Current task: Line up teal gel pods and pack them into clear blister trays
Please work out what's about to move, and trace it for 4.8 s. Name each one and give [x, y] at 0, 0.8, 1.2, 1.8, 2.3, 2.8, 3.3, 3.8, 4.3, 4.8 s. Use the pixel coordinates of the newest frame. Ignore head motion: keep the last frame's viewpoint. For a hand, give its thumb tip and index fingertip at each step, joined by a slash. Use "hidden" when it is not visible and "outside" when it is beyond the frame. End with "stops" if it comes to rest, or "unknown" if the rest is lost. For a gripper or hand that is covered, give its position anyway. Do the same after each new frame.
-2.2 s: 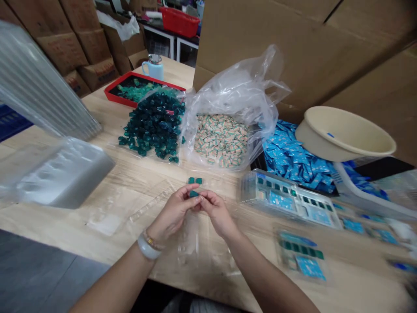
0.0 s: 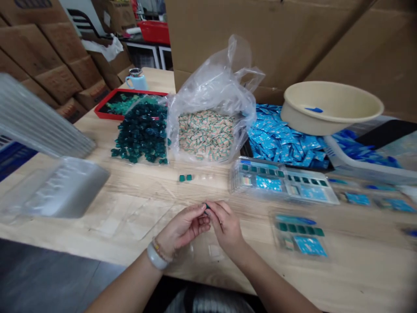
teal gel pod: [206, 207] [192, 179] stops
left hand: [206, 207]/[208, 210] [173, 177]/[176, 176] [148, 162]/[150, 157] [142, 158]/[143, 154] [146, 155]/[146, 153] [148, 155]/[148, 149] [194, 183]/[199, 185] [211, 203]/[212, 205] [201, 219]/[203, 219] [214, 233]/[219, 226]
right hand: [210, 212]/[202, 202] [192, 180]/[190, 175] [157, 159]/[151, 159] [144, 157]/[143, 153] [149, 154]/[151, 153] [151, 163]/[156, 158] [196, 187]/[199, 188] [209, 200]/[209, 200] [209, 243]/[204, 243] [216, 220]/[217, 223]

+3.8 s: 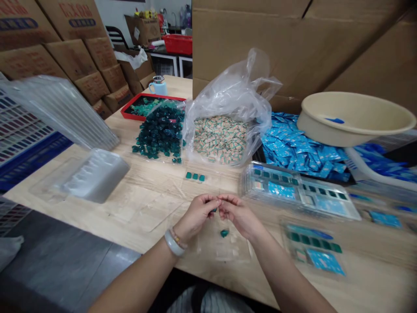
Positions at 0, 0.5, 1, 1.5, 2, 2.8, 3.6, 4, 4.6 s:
teal gel pod: hidden hidden [226, 223] [218, 202] [207, 179] stops
teal gel pod: hidden hidden hidden hidden hidden hidden [200, 182] [204, 181] [214, 195]
left hand: [223, 200]/[223, 202] [212, 214]/[214, 215] [225, 228]/[229, 222] [217, 200]/[218, 207] [197, 184]/[198, 178] [198, 183]/[198, 181] [192, 176]/[198, 181] [203, 180]/[204, 186] [212, 189]/[217, 193]
right hand: [221, 197]/[221, 197] [218, 240]/[213, 238] [228, 216]/[228, 220] [219, 207]/[216, 201] [207, 180]/[204, 179] [206, 184]/[203, 183] [224, 187]/[225, 186] [221, 183]/[215, 189] [213, 198]/[211, 194]

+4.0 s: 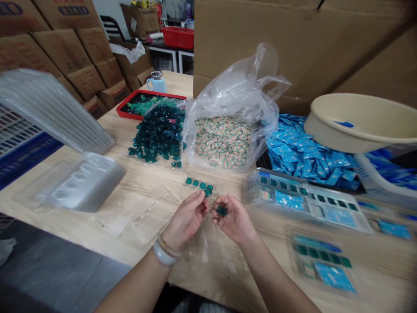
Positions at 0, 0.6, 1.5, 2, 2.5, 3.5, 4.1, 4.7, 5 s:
teal gel pod: [207, 192] [217, 206] [216, 191] stops
teal gel pod: [223, 211] [223, 210] [224, 209] [226, 220] [233, 226] [258, 247] [250, 238] [245, 232] [230, 217]
teal gel pod: [220, 210] [218, 209] [217, 208] [218, 216] [222, 222] [244, 245] [232, 236] [222, 229] [218, 226]
left hand: [207, 193]/[208, 199] [217, 202]/[222, 206] [224, 210]/[223, 200] [227, 226]/[225, 219] [233, 230]/[233, 226] [253, 244]/[251, 249] [254, 244]/[250, 244] [242, 232]/[236, 237] [224, 231]/[227, 221]
right hand: [227, 195]/[220, 203] [217, 212]/[215, 207] [241, 191]/[224, 191] [230, 225]/[231, 219] [235, 231]/[237, 224] [259, 240]/[258, 240] [250, 238]/[245, 240] [246, 239]/[239, 229] [234, 219]/[229, 218]

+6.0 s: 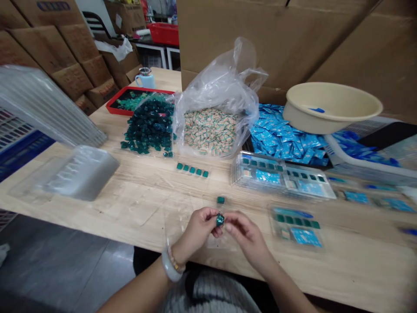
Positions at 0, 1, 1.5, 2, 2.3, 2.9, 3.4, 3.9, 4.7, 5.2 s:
teal gel pod: [220, 220] [219, 209] stops
teal gel pod: hidden hidden hidden [158, 191] [171, 210] [178, 201] stops
teal gel pod: hidden hidden hidden [167, 164] [175, 201] [211, 214] [223, 216] [217, 215] stops
left hand: [223, 218]/[225, 222] [171, 167]/[170, 177] [153, 148]/[157, 149] [150, 187]/[159, 181] [164, 213]/[173, 206] [204, 216]/[211, 208] [214, 241]/[216, 225] [166, 143]/[165, 141] [147, 148]/[147, 150] [167, 161]/[170, 165]
right hand: [226, 223]/[223, 217] [223, 199]/[221, 197] [160, 143]/[159, 147] [169, 164]/[165, 162] [178, 202]/[173, 204] [215, 215]/[214, 211] [223, 218]/[220, 216] [182, 164]/[181, 163] [153, 149]/[151, 150] [174, 165]/[171, 165]

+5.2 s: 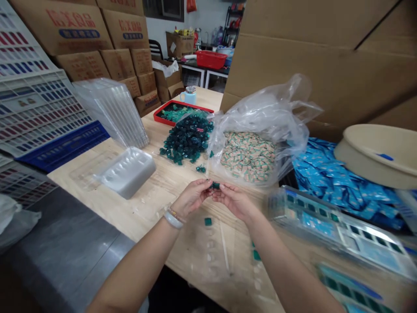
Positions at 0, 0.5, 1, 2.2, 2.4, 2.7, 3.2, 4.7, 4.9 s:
teal gel pod: [216, 185] [225, 200] [226, 191] [226, 195] [230, 198] [222, 199] [209, 199] [263, 270] [260, 270]
left hand: [214, 181]/[215, 185] [230, 193]/[225, 195] [219, 189]/[220, 184] [224, 197]/[228, 194] [230, 196]/[226, 202] [231, 201]/[227, 206] [213, 201]/[212, 197] [251, 274]/[254, 271] [258, 285]/[262, 278]
right hand: [220, 187]/[215, 185] [226, 204]/[225, 196] [229, 193]/[227, 190] [230, 193]/[230, 204] [236, 197]/[231, 200] [231, 207]/[225, 206] [207, 140]/[207, 140] [275, 279]/[265, 270] [268, 276]/[258, 268]

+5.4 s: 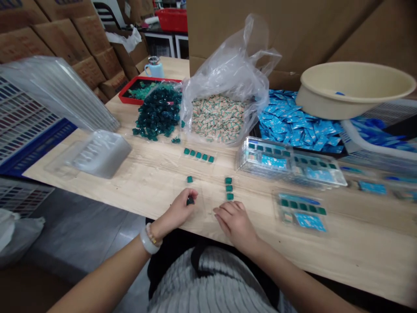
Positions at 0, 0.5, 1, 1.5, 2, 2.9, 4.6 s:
teal gel pod: [190, 201] [191, 198] [162, 176] [217, 185] [234, 212] hidden hidden
left hand: [193, 203]/[199, 196] [189, 202]/[189, 193] [159, 177]/[161, 178] [218, 187]/[220, 188] [222, 223]/[227, 213] [156, 133]/[158, 133] unknown
right hand: [220, 213]/[215, 212] [210, 212]/[210, 214] [159, 110]/[156, 107] [221, 191]/[215, 186] [243, 216]/[234, 215] [164, 133]/[163, 136] [220, 189]/[217, 188]

